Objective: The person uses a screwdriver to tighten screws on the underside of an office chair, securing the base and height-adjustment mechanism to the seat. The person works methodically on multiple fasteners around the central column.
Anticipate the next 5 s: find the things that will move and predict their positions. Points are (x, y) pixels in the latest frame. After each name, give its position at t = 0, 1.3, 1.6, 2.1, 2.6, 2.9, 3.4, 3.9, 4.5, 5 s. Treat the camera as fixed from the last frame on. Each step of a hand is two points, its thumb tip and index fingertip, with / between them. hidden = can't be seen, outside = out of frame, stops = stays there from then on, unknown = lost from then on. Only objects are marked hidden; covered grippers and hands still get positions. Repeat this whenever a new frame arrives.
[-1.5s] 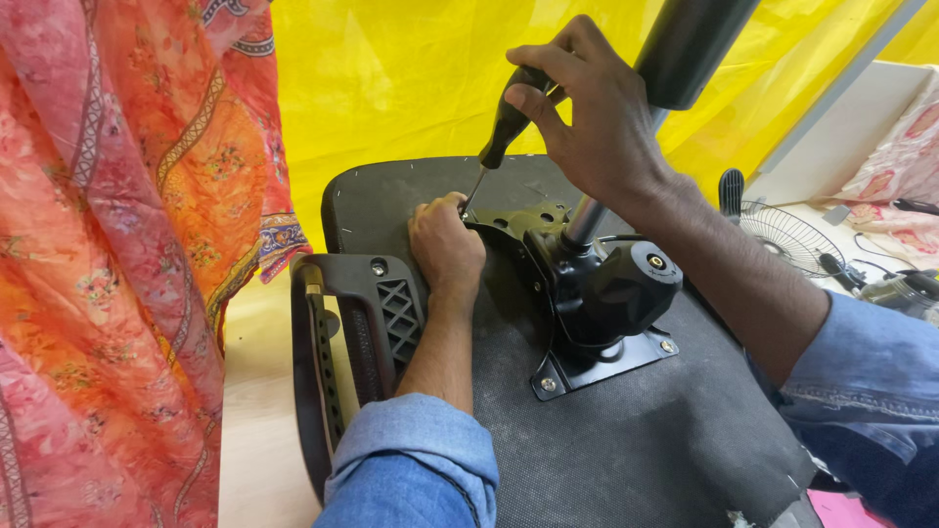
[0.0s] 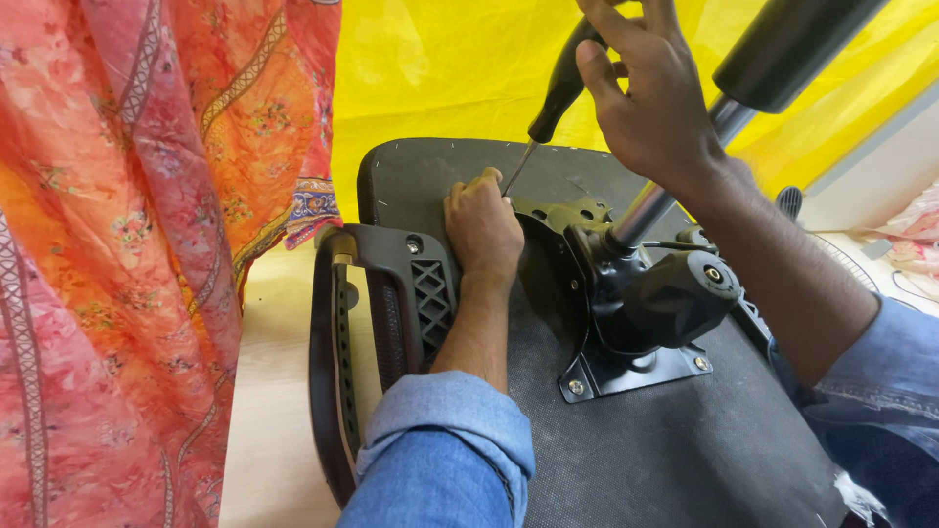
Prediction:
right hand: (582, 54)/outside (594, 50)/(603, 38) (584, 43)/(593, 45) (594, 49)/(590, 16) (585, 54)/(594, 22) (596, 54)/(597, 16) (589, 66)/(586, 34) (589, 79)/(594, 18) (582, 83)/(599, 12) (584, 81)/(604, 24)

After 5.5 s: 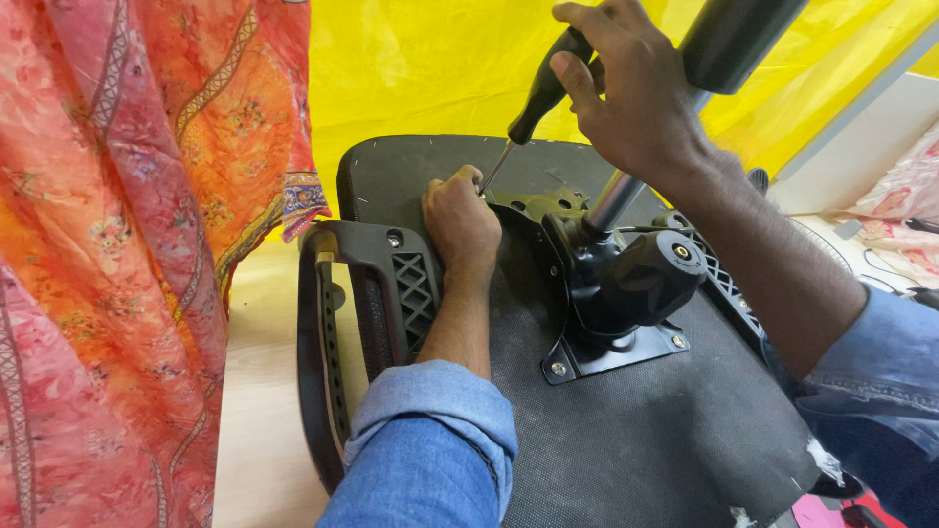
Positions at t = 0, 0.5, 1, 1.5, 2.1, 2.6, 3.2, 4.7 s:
left hand: (477, 194)/(475, 180) (474, 193)/(475, 177) (472, 194)/(475, 177) (474, 195)/(475, 176) (476, 195)/(476, 179) (478, 199)/(468, 195) stops
right hand: (557, 63)/(564, 10) (551, 56)/(569, 14) (559, 57)/(559, 8) (535, 65)/(549, 25) (539, 71)/(550, 14) (522, 80)/(533, 22) (529, 74)/(535, 18) (558, 68)/(549, 24)

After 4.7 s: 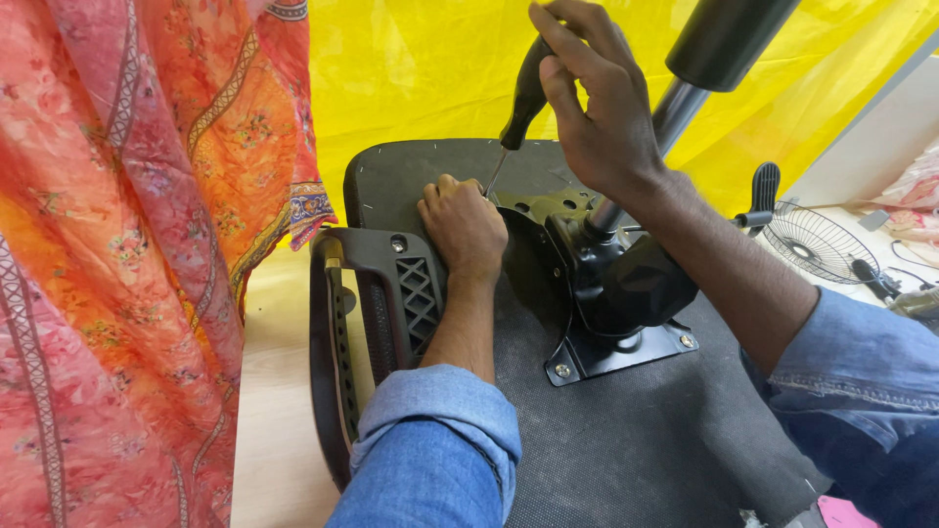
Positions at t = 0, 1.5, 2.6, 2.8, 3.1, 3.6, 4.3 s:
right hand: (552, 69)/(541, 26) (551, 71)/(539, 22) (522, 82)/(523, 37) (550, 82)/(538, 29) (515, 87)/(534, 43) (541, 69)/(538, 31) (524, 73)/(528, 38)

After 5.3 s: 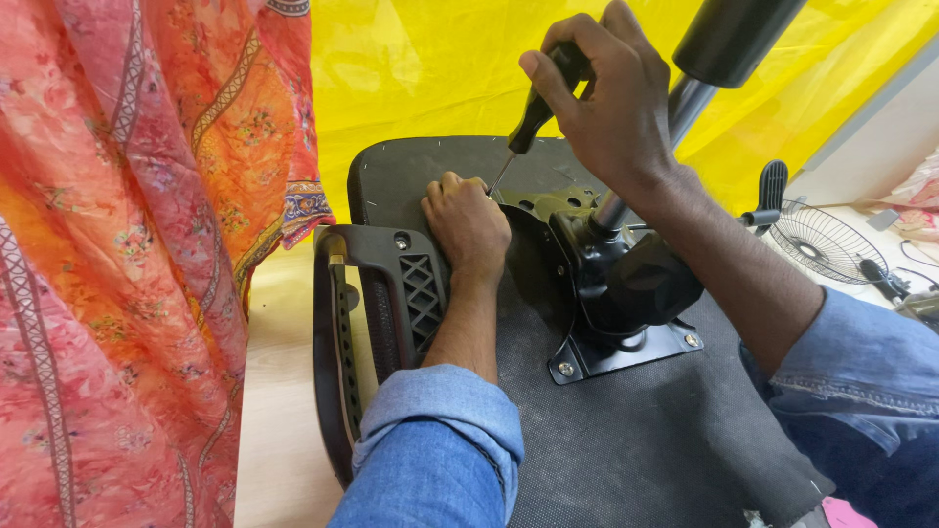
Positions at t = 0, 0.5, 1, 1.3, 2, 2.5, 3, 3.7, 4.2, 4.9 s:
black-handled screwdriver: (528, 126) (539, 127) (542, 134) (539, 135) (537, 130) (534, 124) (538, 117) (544, 116) (543, 128) (545, 120)
right hand: (524, 64)/(549, 50) (556, 90)/(550, 41) (536, 100)/(564, 69) (534, 103)/(558, 74) (530, 109)/(553, 65) (519, 94)/(549, 39) (532, 77)/(557, 21) (552, 70)/(574, 24) (540, 80)/(568, 52) (547, 85)/(574, 33)

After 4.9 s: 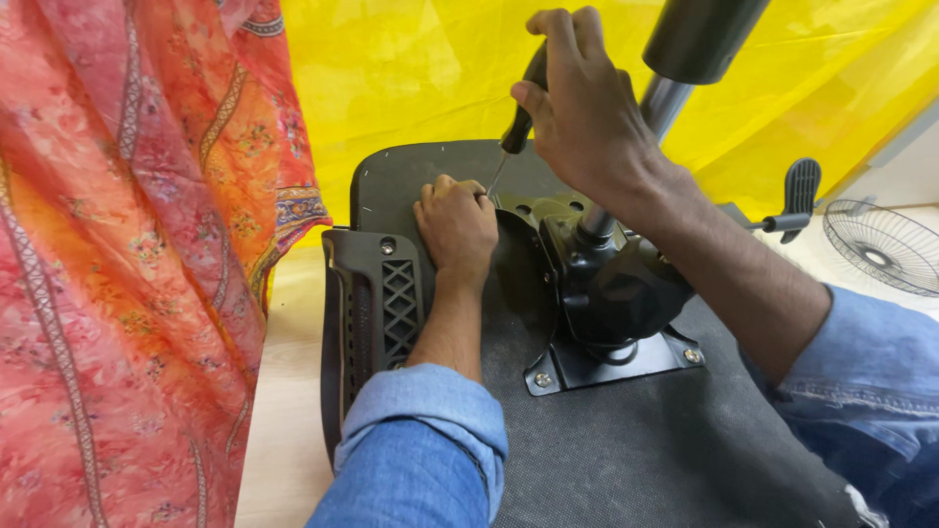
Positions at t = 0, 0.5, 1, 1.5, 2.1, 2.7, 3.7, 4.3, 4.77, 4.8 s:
left hand: (483, 198)/(480, 193) (502, 199)/(483, 200) (492, 202)/(483, 198) (490, 205)/(484, 205) stops
right hand: (521, 91)/(542, 37) (493, 63)/(529, 57) (498, 79)/(525, 46) (505, 67)/(527, 59) (501, 79)/(526, 17) (507, 61)/outside (507, 82)/(528, 12) (498, 86)/(521, 9) (513, 97)/(537, 11) (516, 97)/(533, 17)

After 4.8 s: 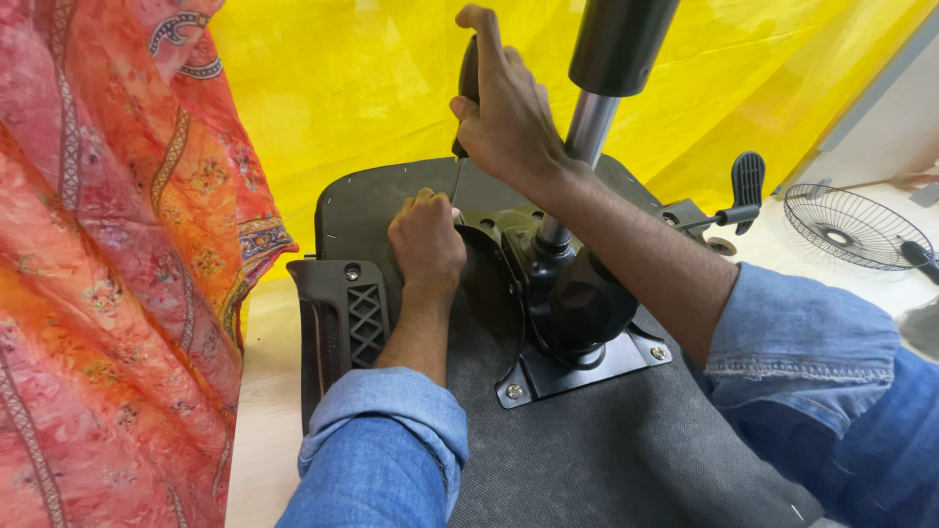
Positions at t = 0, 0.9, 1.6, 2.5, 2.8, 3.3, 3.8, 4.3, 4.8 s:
black-handled screwdriver: (462, 131) (465, 129) (463, 127) (718, 183) (839, 214) outside outside (878, 394) (846, 389)
left hand: (451, 213)/(448, 215) (449, 212)/(444, 217) (447, 215)/(444, 216) (574, 259)/(554, 267) (651, 253)/(625, 261) (869, 337)/(823, 339) (914, 386)/(857, 331) (898, 375)/(858, 338) (877, 368)/(847, 339)
right hand: (460, 105)/(466, 26) (463, 88)/(481, 19) (438, 87)/(480, 26) (813, 159)/(904, 86) (928, 194)/outside outside outside (813, 352)/(822, 342) (784, 345)/(803, 343)

